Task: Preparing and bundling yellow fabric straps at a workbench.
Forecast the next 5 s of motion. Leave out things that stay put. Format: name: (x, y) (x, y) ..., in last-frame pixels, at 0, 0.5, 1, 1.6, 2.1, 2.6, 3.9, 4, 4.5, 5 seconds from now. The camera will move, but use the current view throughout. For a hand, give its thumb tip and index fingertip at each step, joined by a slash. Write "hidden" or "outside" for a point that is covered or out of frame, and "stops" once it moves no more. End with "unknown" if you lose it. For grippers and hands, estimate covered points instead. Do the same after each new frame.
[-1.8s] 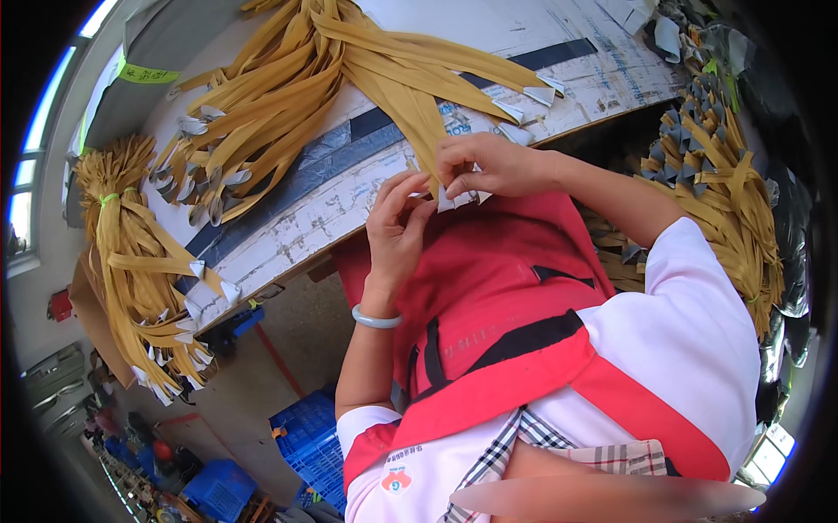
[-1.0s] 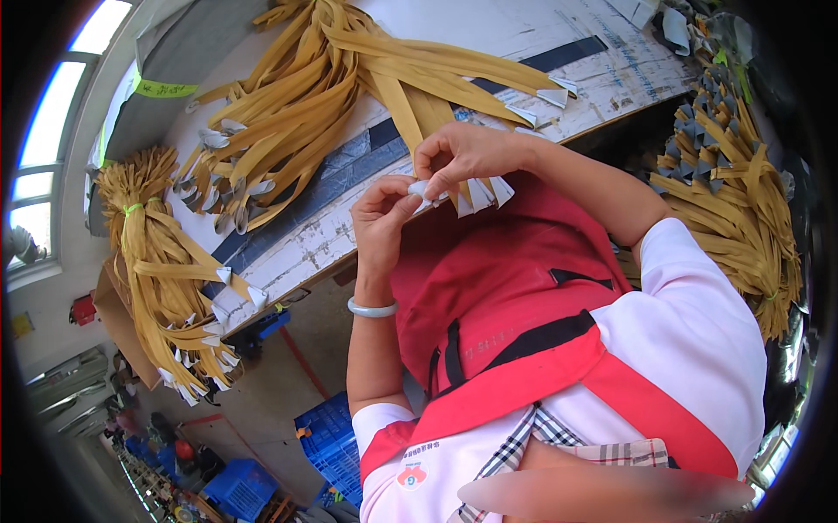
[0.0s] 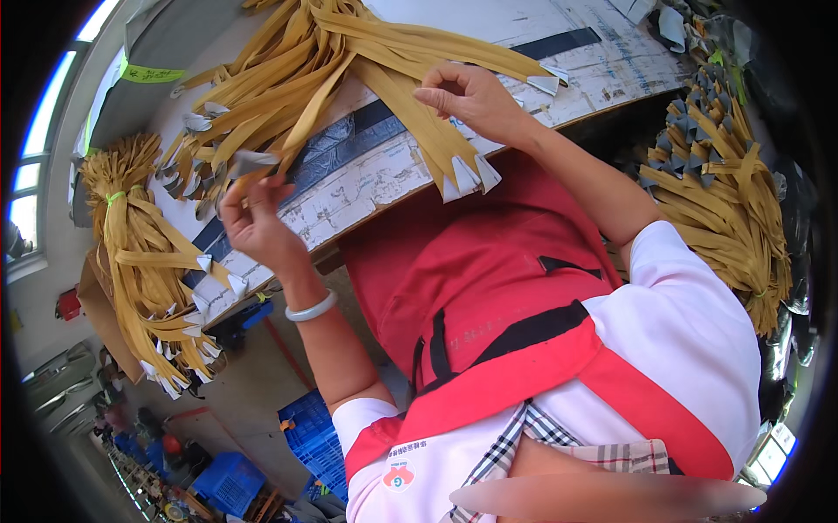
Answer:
left hand: (261, 183)/(255, 181) (426, 198)/(424, 181) (395, 183)/(389, 185) (392, 184)/(392, 184) (280, 216)/(277, 210) (421, 208)/(423, 200) (390, 184)/(384, 185) (386, 183)/(381, 185) (403, 189)/(395, 177) (392, 183)/(390, 174)
right hand: (418, 112)/(426, 115) (450, 192)/(453, 180) (409, 188)/(413, 178) (399, 166)/(406, 169) (471, 181)/(471, 171) (456, 194)/(458, 184) (402, 183)/(410, 174) (396, 181)/(402, 172) (400, 175)/(405, 169) (404, 162)/(399, 157)

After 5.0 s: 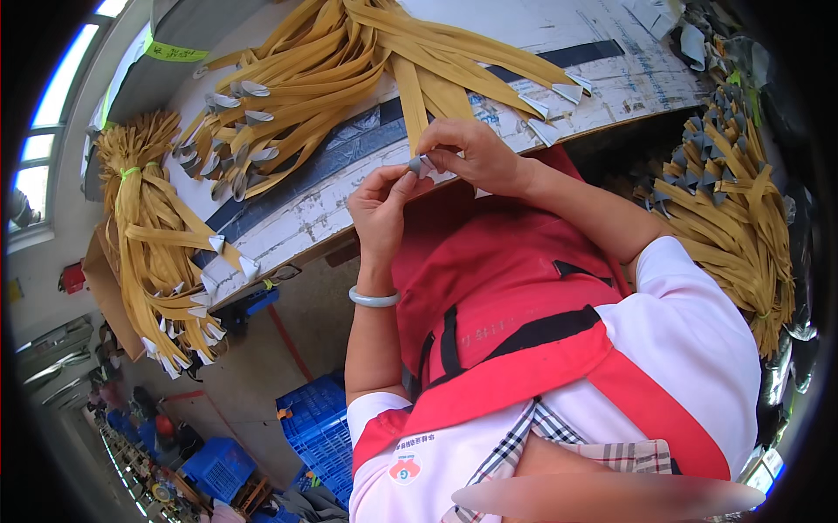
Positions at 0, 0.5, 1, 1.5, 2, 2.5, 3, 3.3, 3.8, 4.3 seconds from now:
left hand: (415, 176)/(413, 167) (431, 174)/(425, 174) (412, 184)/(409, 181) (405, 210)/(407, 203) (467, 211)/(472, 206) (451, 192)/(451, 181) (434, 186)/(427, 170) (426, 169)/(415, 167) (425, 169)/(422, 147) (432, 185)/(427, 189)
right hand: (428, 156)/(424, 151) (432, 155)/(443, 159) (440, 146)/(445, 152) (523, 176)/(520, 172) (522, 169)/(519, 167) (463, 186)/(465, 179) (441, 179)/(448, 173) (428, 168)/(437, 162) (441, 157)/(446, 152) (435, 164)/(443, 165)

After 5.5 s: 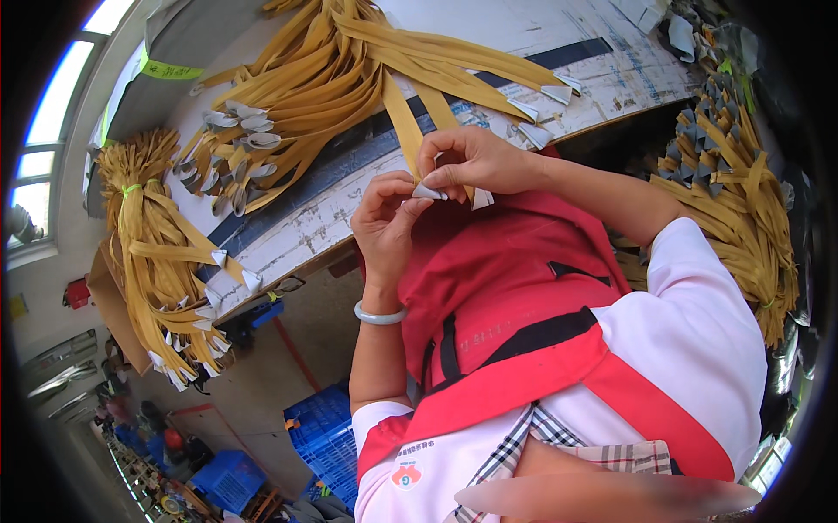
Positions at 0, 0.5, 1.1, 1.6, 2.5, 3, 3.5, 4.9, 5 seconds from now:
left hand: (426, 201)/(413, 189) (418, 197)/(408, 191) (407, 192)/(406, 183) (294, 206)/(295, 204) (494, 209)/(497, 193) (462, 218)/(458, 204) (497, 201)/(500, 195) (395, 199)/(384, 190) (401, 204)/(394, 194)
right hand: (430, 185)/(433, 181) (427, 196)/(433, 189) (421, 175)/(420, 169) (441, 155)/(446, 155) (493, 202)/(484, 192) (489, 214)/(487, 206) (493, 202)/(487, 194) (416, 188)/(414, 182) (418, 183)/(420, 182)

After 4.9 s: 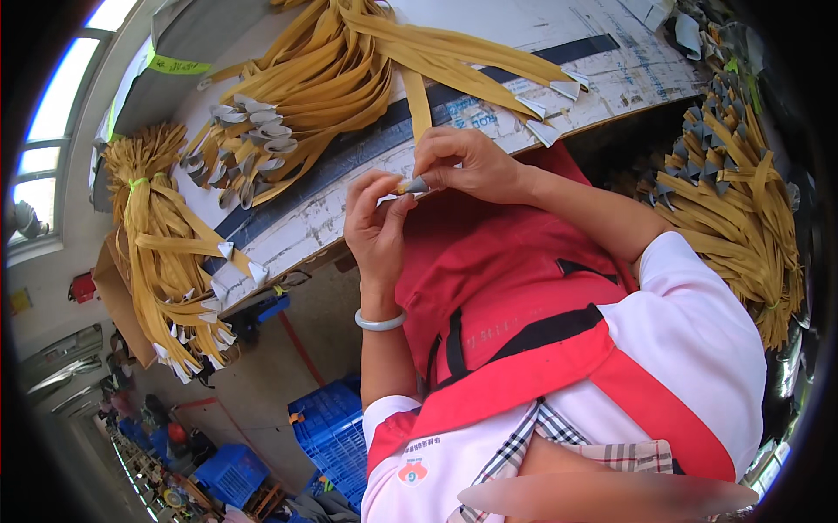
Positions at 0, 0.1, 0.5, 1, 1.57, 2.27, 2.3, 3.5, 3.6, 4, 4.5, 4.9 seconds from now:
left hand: (403, 191)/(391, 182) (408, 196)/(401, 186) (255, 220)/(248, 215) (452, 200)/(454, 191) (453, 182)/(448, 170) (427, 155)/(427, 158) (438, 157)/(438, 156) (495, 161)/(501, 139) (491, 155)/(494, 140) (437, 167)/(432, 160) (432, 167)/(425, 166) (431, 169)/(425, 172)
right hand: (423, 180)/(421, 174) (426, 175)/(427, 174) (493, 120)/(497, 119) (527, 100)/(535, 103) (464, 165)/(464, 167) (428, 142)/(438, 133) (430, 132)/(440, 125) (523, 160)/(523, 154) (512, 155)/(514, 150) (455, 162)/(449, 153) (447, 170)/(447, 162) (437, 158)/(446, 150)

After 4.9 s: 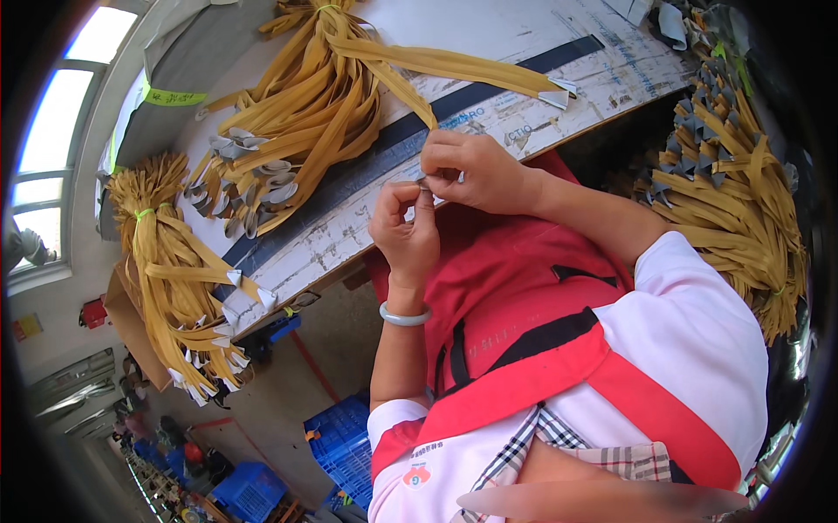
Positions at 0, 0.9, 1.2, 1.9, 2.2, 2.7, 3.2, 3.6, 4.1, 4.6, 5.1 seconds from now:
left hand: (427, 191)/(421, 195) (348, 206)/(344, 206) (301, 242)/(298, 236) (456, 211)/(453, 200) (444, 219)/(439, 212) (435, 204)/(430, 204) (410, 208)/(414, 206) (414, 220)/(414, 218) (429, 225)/(429, 229) (263, 277)/(249, 278) (491, 200)/(494, 184)
right hand: (431, 181)/(439, 174) (456, 164)/(465, 168) (563, 106)/(566, 99) (476, 207)/(466, 188) (458, 220)/(451, 206) (442, 196)/(447, 186) (440, 188)/(441, 191) (448, 176)/(448, 182) (444, 194)/(451, 196) (560, 93)/(567, 85) (514, 182)/(516, 181)

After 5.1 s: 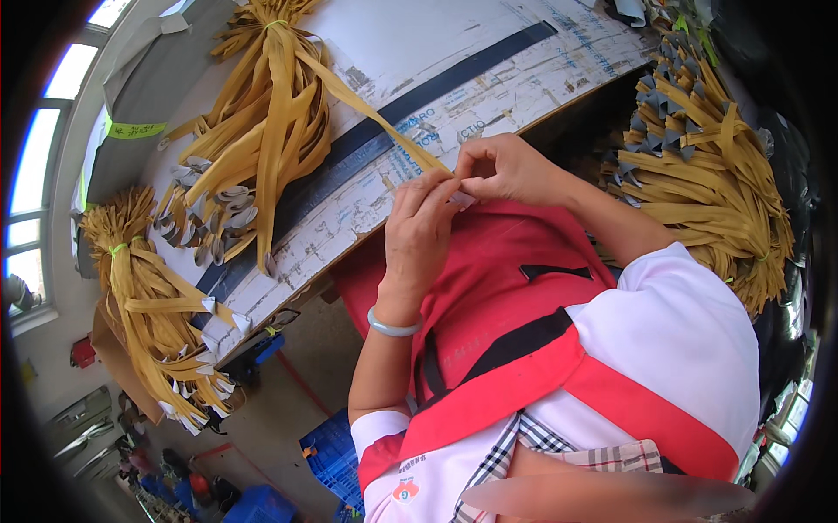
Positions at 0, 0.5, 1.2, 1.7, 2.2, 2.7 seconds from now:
left hand: (446, 202)/(446, 185) (406, 226)/(398, 218) (381, 212)/(372, 201) (376, 225)/(374, 224) (317, 256)/(320, 257) (320, 251)/(318, 252)
right hand: (468, 181)/(470, 179) (416, 221)/(412, 210) (402, 199)/(397, 194) (390, 191)/(399, 193) (295, 38)/(318, 37) (292, 20)/(296, 22)

